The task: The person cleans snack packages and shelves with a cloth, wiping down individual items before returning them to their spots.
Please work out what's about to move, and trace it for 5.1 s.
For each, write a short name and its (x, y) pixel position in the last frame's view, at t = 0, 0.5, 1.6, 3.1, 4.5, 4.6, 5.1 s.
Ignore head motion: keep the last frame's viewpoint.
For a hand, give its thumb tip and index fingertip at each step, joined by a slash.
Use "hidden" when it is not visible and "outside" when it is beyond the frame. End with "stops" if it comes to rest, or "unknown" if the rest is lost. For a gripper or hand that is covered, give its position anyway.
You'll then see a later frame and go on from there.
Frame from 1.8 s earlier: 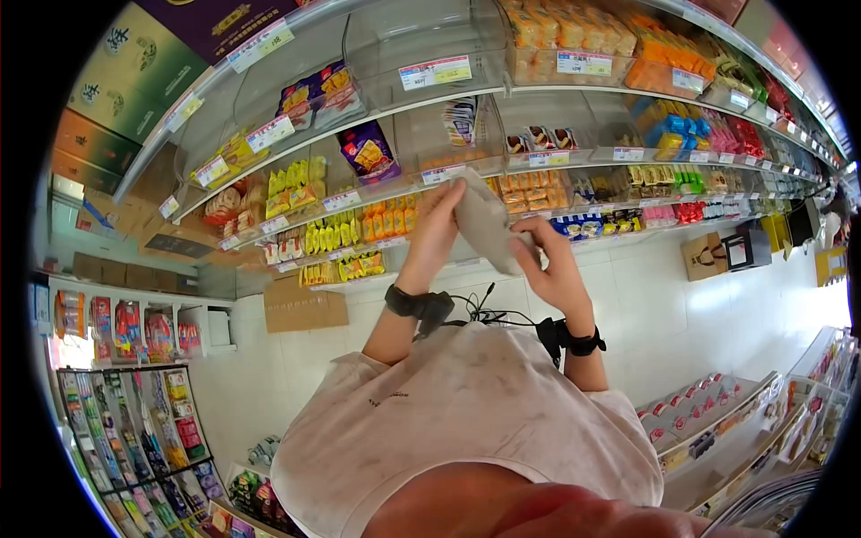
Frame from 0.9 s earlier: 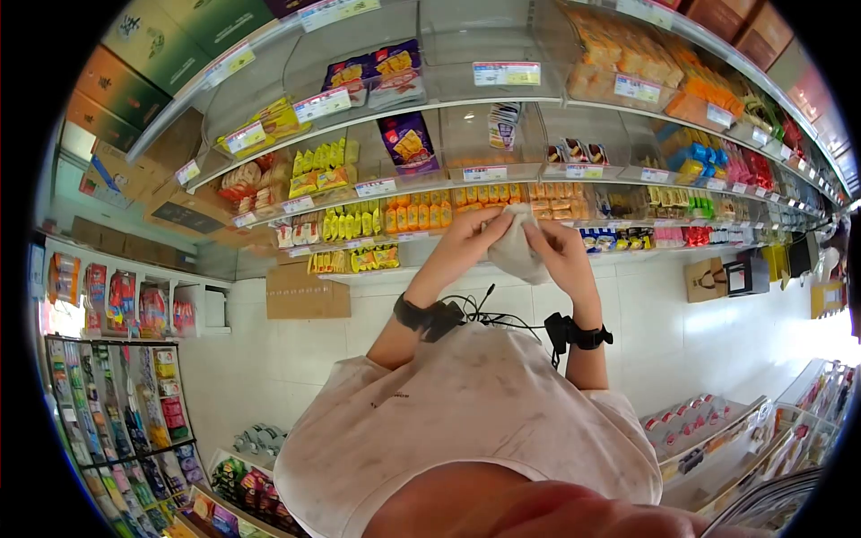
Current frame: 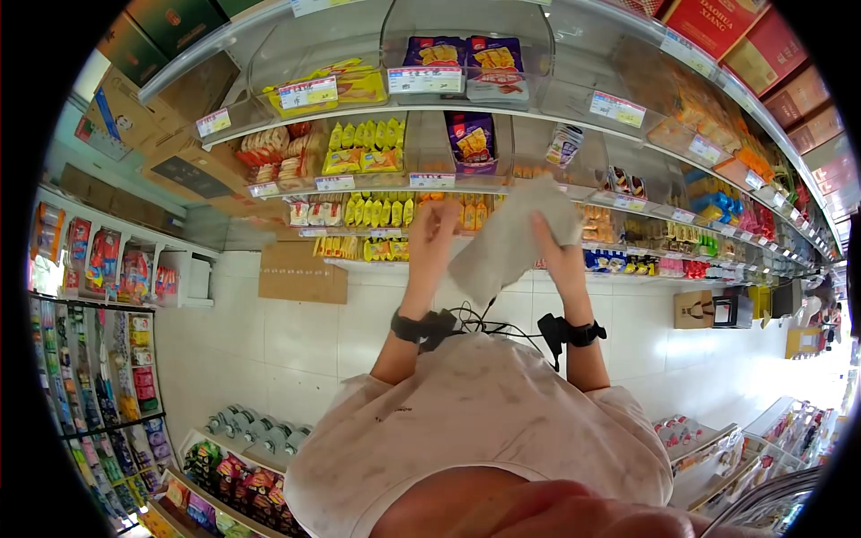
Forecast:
grey cleaning cloth: (513, 238) (440, 250) (496, 129) (469, 206) (657, 236) (661, 227) (638, 216)
purple snack pouch: (472, 140) (472, 140) (472, 147) (450, 185) (637, 213) (623, 215) (588, 207)
left hand: (455, 208)/(458, 204) (425, 243)/(443, 228) (458, 134)/(456, 130) (414, 201)/(412, 160) (653, 231)/(644, 212) (661, 238)/(646, 215) (624, 226)/(612, 218)
right hand: (530, 224)/(533, 207) (434, 275)/(435, 254) (498, 131)/(504, 122) (446, 215)/(454, 191) (651, 257)/(660, 222) (658, 235)/(663, 202) (639, 222)/(638, 192)

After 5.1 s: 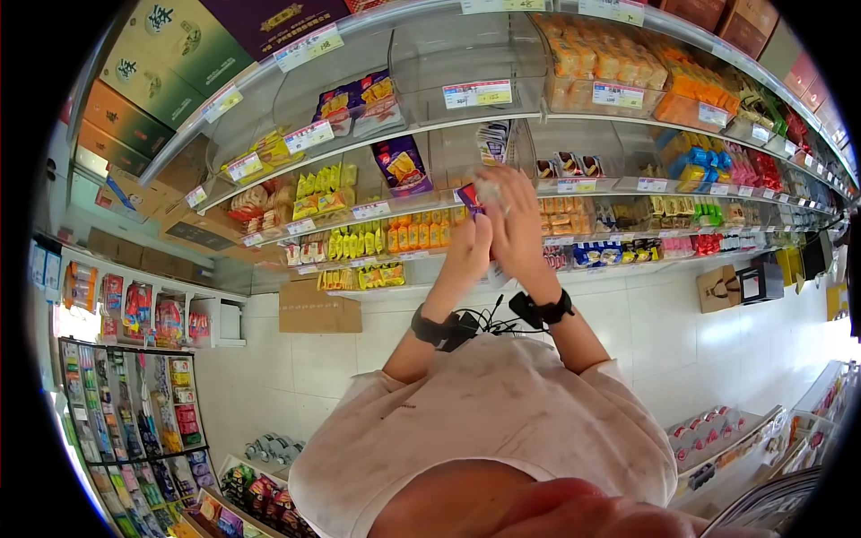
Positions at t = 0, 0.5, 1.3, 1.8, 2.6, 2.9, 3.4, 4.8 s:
grey cleaning cloth: (490, 196) (458, 200) (527, 213) (457, 216) (379, 200) (367, 205) (334, 134) (360, 187)
purple snack pouch: (472, 202) (438, 196) (499, 172) (429, 202) (333, 220) (351, 182) (349, 98) (335, 111)
left hand: (482, 211)/(493, 206) (402, 191)/(420, 194) (476, 199)/(484, 176) (394, 206)/(401, 196) (302, 229)/(310, 221) (315, 209)/(293, 177) (325, 122)/(324, 105) (355, 193)/(359, 186)
right hand: (492, 202)/(484, 171) (449, 220)/(463, 179) (529, 237)/(532, 189) (445, 230)/(443, 211) (377, 227)/(379, 213) (356, 214)/(362, 194) (357, 147)/(335, 115) (355, 189)/(349, 166)

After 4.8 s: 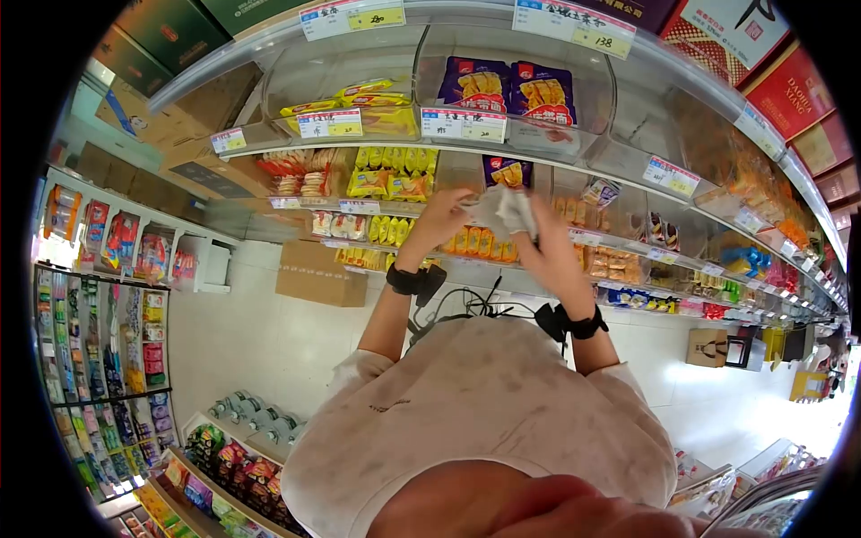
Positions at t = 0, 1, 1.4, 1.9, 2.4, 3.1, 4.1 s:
grey cleaning cloth: (502, 213) (535, 184) (565, 211) (529, 247) (544, 291) (685, 352) (481, 426)
purple snack pouch: (507, 174) (507, 185) (524, 210) (487, 270) (508, 266) (639, 351) (450, 367)
left hand: (476, 207)/(478, 198) (502, 174)/(503, 160) (517, 196)/(516, 190) (463, 243)/(462, 246) (503, 308)/(483, 250) (663, 369)/(663, 340) (450, 400)/(460, 351)
right hand: (520, 229)/(518, 195) (540, 194)/(543, 186) (562, 205)/(556, 203) (507, 248)/(502, 255) (522, 300)/(518, 288) (693, 353)/(695, 320) (464, 427)/(466, 400)

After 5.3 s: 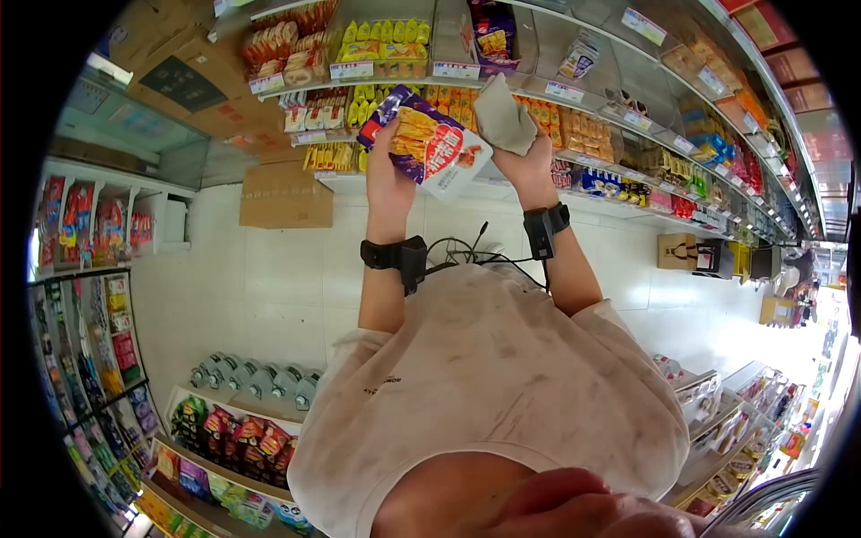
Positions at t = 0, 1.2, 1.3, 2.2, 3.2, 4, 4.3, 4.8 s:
grey cleaning cloth: (503, 116) (634, 98) (632, 105) (549, 140) (623, 129) (640, 143) (642, 137) (583, 83)
purple snack pouch: (424, 140) (591, 183) (578, 153) (482, 127) (586, 89) (521, 91) (524, 79) (457, 83)
left hand: (392, 124)/(403, 117) (630, 170)/(621, 160) (616, 144)/(606, 135) (490, 96)/(485, 92) (610, 106)/(582, 82) (546, 85)/(553, 77) (543, 62)/(544, 60) (461, 65)/(468, 62)
right hand: (528, 113)/(509, 95) (657, 105)/(646, 87) (653, 113)/(644, 95) (529, 140)/(522, 106) (615, 142)/(618, 117) (645, 148)/(644, 139) (658, 141)/(649, 129) (603, 90)/(588, 73)

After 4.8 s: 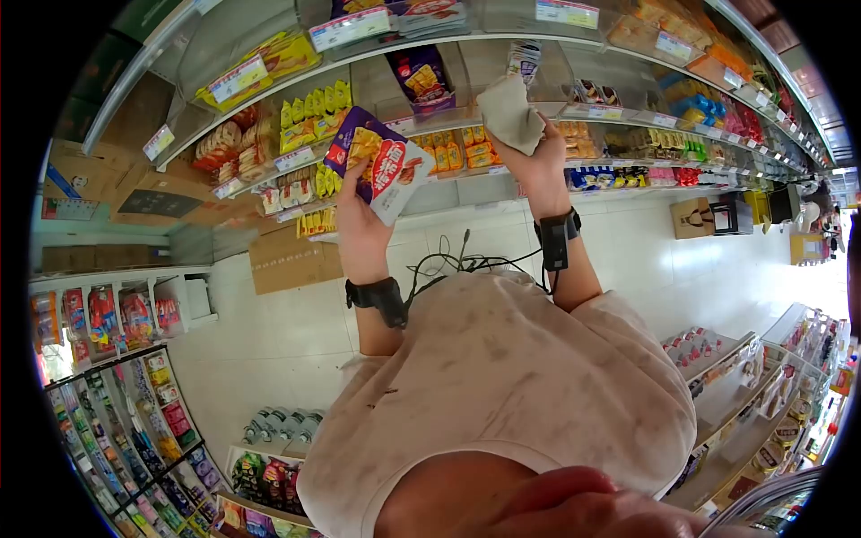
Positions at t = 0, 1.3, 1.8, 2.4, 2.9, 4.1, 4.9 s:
grey cleaning cloth: (511, 113) (462, 5) (513, 10) (450, 66) (429, 78) (409, 135) (533, 78)
purple snack pouch: (378, 163) outside outside outside stops
purple snack pouch: (424, 78) (424, 78) (424, 78) (424, 78) (415, 84) (369, 146) (497, 137)
left hand: (360, 161)/(370, 150) outside outside (428, 82)/(427, 85) (408, 91)/(407, 74) (339, 138)/(327, 132) (498, 132)/(501, 120)
right hand: (536, 113)/(515, 98) (485, 32)/outside (522, 33)/outside (447, 72)/(440, 64) (437, 87)/(434, 68) (393, 154)/(394, 151) (517, 81)/(534, 53)

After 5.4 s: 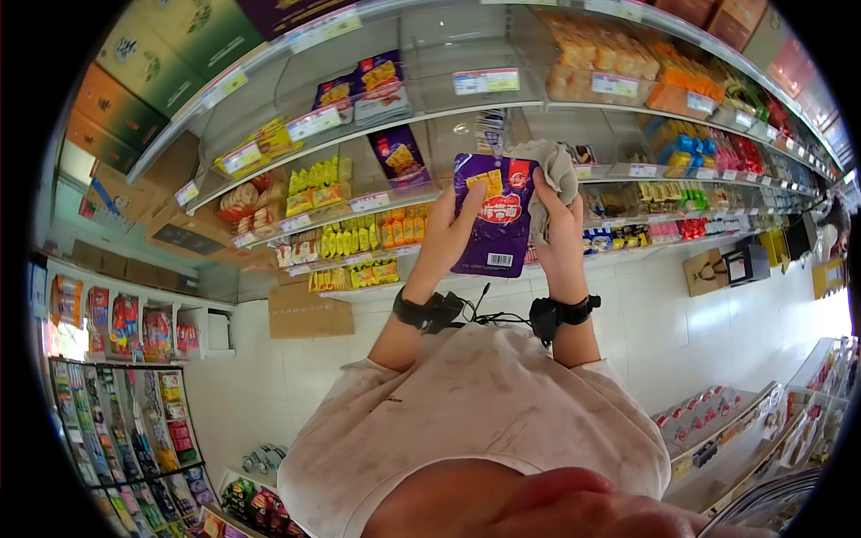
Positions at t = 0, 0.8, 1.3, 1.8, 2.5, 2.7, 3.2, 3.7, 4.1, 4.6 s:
grey cleaning cloth: (552, 175) (438, 219) (355, 277) (347, 286) (494, 240) (511, 225) (558, 204) (481, 189) (347, 208) (343, 174)
purple snack pouch: (494, 214) (406, 226) (313, 291) (282, 290) (359, 225) (464, 224) (518, 232) (436, 218) (345, 179) (323, 115)
left hand: (482, 186)/(485, 186) (412, 226)/(421, 205) (289, 276)/(299, 263) (260, 288)/(271, 271) (359, 236)/(369, 229) (458, 232)/(460, 230) (511, 226)/(511, 229) (422, 234)/(426, 221) (350, 209)/(355, 198) (311, 126)/(322, 121)
right hand: (539, 179)/(544, 162) (426, 241)/(424, 198) (339, 295)/(346, 286) (331, 285)/(338, 269) (463, 231)/(466, 215) (494, 232)/(497, 210) (540, 207)/(546, 189) (465, 170)/(466, 165) (350, 208)/(343, 168) (354, 173)/(328, 145)

